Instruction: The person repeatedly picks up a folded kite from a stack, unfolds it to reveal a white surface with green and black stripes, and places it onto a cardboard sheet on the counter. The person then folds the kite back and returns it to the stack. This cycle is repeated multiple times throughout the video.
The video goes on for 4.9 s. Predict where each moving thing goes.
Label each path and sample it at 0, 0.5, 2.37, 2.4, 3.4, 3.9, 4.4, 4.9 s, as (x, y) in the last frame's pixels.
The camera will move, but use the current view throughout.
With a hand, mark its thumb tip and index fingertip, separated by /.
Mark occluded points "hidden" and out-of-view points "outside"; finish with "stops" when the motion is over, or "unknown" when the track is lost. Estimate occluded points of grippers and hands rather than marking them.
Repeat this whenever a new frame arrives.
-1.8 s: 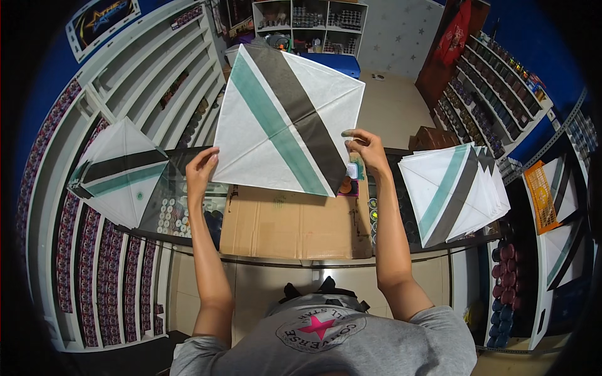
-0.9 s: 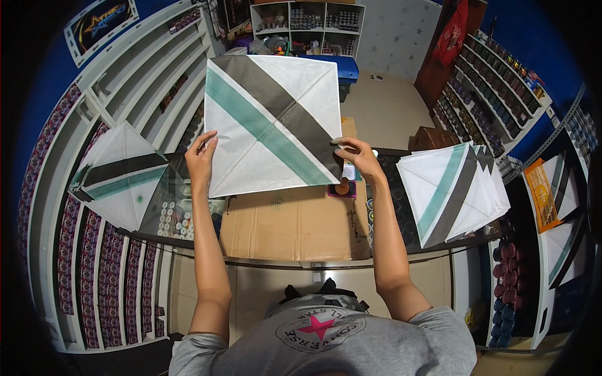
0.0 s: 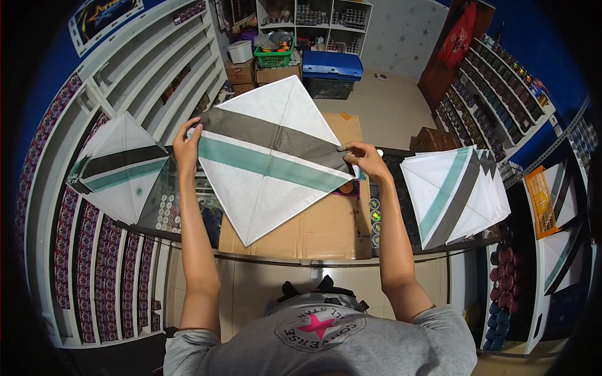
white kite with green and black stripes: (271, 158) (266, 169) (277, 173) stops
stamp with orange wooden handle: (347, 187) (347, 187) (339, 186) (338, 185) (298, 182) (294, 184) (297, 175) (338, 185)
left hand: (201, 126)/(200, 120) (204, 173)/(203, 170) (253, 186)/(251, 178) stops
right hand: (347, 159)/(341, 150) (324, 139)/(318, 135) (342, 184)/(345, 181) (341, 185)/(344, 181) (301, 183)/(301, 175) (299, 189)/(295, 177) (304, 176)/(307, 170) (341, 184)/(343, 180)

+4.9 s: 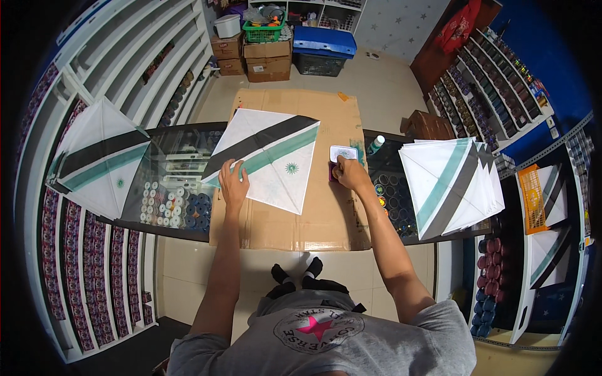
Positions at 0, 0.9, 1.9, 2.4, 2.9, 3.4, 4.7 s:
white kite with green and black stripes: (267, 155) (266, 157) (264, 112) (268, 103) (267, 102) (279, 105) (182, 148)
left hand: (243, 170)/(241, 162) (215, 172)/(212, 159) (188, 128)/(191, 122) (186, 116)/(189, 113) (186, 117)/(189, 114) (192, 115)/(196, 109) (106, 147)/(104, 143)
right hand: (337, 169)/(339, 165) (309, 136)/(311, 124) (337, 91)/(340, 83) (346, 95)/(350, 88) (335, 89)/(337, 78) (285, 35)/(282, 24) (224, 74)/(219, 67)

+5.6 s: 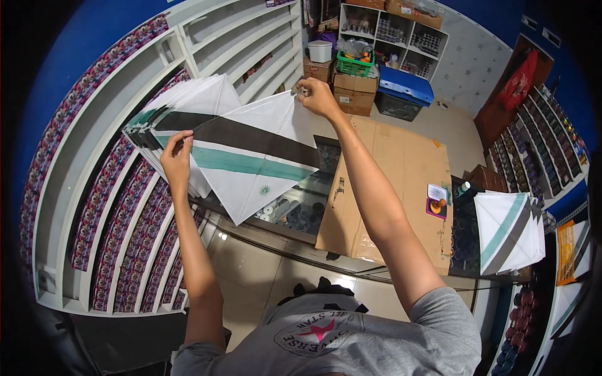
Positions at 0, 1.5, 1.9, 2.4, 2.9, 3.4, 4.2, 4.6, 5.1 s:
white kite with green and black stripes: (254, 153) (207, 136) stops
left hand: (190, 137)/(190, 133) (162, 134)/(163, 131) (163, 136)/(165, 132) (206, 134)/(206, 123) (305, 168)/(306, 155) (334, 189)/(337, 175) (390, 240)/(394, 232) (346, 305)/(346, 302) (335, 312)/(332, 311)
right hand: (300, 97)/(295, 90) (232, 86)/(230, 82) (233, 87)/(231, 84) (272, 102)/(272, 94) (344, 164)/(347, 155) (366, 192)/(371, 183) (407, 247)/(411, 240) (374, 318)/(374, 318) (372, 321)/(371, 320)

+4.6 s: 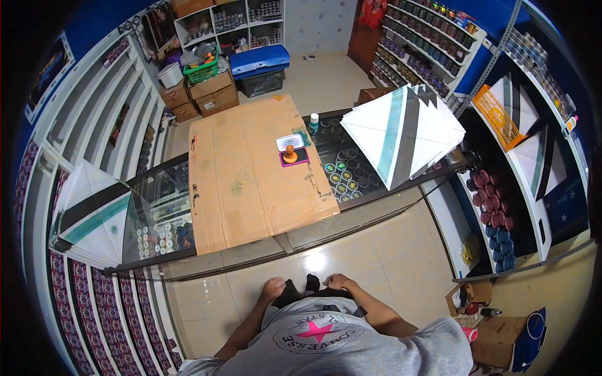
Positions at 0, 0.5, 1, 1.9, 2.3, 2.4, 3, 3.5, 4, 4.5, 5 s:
left hand: (283, 287)/(283, 284) (283, 297)/(283, 298) (297, 284)/(296, 287) (320, 275)/(318, 278) (320, 274)/(318, 276) (320, 271)/(318, 274) (347, 261)/(348, 263) (369, 236)/(368, 233) (413, 164)/(412, 156) (418, 138)/(418, 127) (384, 150)/(381, 139)
right hand: (319, 285)/(322, 284) (319, 288)/(321, 287) (339, 287)/(340, 285) (363, 275)/(363, 275) (366, 271)/(365, 271) (368, 272)/(367, 272) (392, 258)/(391, 259) (402, 235)/(402, 231) (438, 167)/(440, 158) (452, 146)/(455, 136) (440, 151)/(444, 142)

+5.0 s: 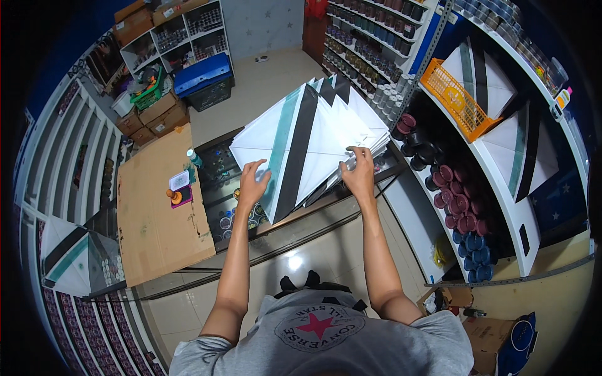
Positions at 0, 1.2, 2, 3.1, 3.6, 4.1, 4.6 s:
white kite with green and black stripes: (288, 150) (288, 145) (288, 158) (193, 186) (172, 195) (173, 195) (151, 194)
left hand: (269, 174)/(265, 161) (243, 164)/(237, 152) (211, 172)/(208, 167) (130, 219)/(128, 218) (118, 230)/(116, 228) (118, 230)/(116, 227) (105, 233)/(105, 232)
right hand: (344, 163)/(350, 150) (351, 149)/(351, 141) (360, 160)/(359, 151) (255, 168)/(253, 160) (223, 177)/(222, 170) (221, 170)/(219, 164) (189, 171)/(188, 163)

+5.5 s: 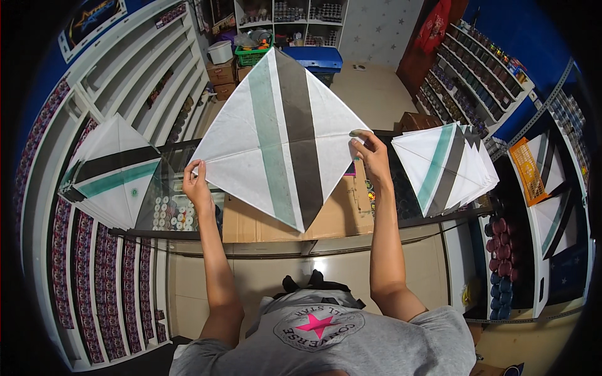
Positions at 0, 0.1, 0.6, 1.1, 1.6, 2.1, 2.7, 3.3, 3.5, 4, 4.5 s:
white kite with green and black stripes: (282, 142) (281, 137) (286, 132) (286, 141) (285, 140) (282, 127) (278, 142) (264, 166) (259, 165) (258, 157) (260, 165)
left hand: (202, 163)/(198, 161) (203, 162)/(200, 160) (210, 161)/(207, 158) (224, 149)/(225, 142) (230, 139)/(232, 133) (224, 136)/(223, 130) (217, 132)/(217, 125) (200, 121)/(198, 115) (191, 133)/(189, 128) (191, 167)/(189, 163) (209, 185)/(205, 181)
right hand: (351, 143)/(351, 136) (348, 146)/(348, 137) (336, 154)/(335, 144) (337, 158)/(335, 148) (335, 155)/(333, 145) (336, 159)/(334, 147) (345, 168)/(340, 158) (341, 177)/(336, 167) (339, 169)/(335, 160) (316, 131)/(311, 123) (307, 133)/(299, 128)

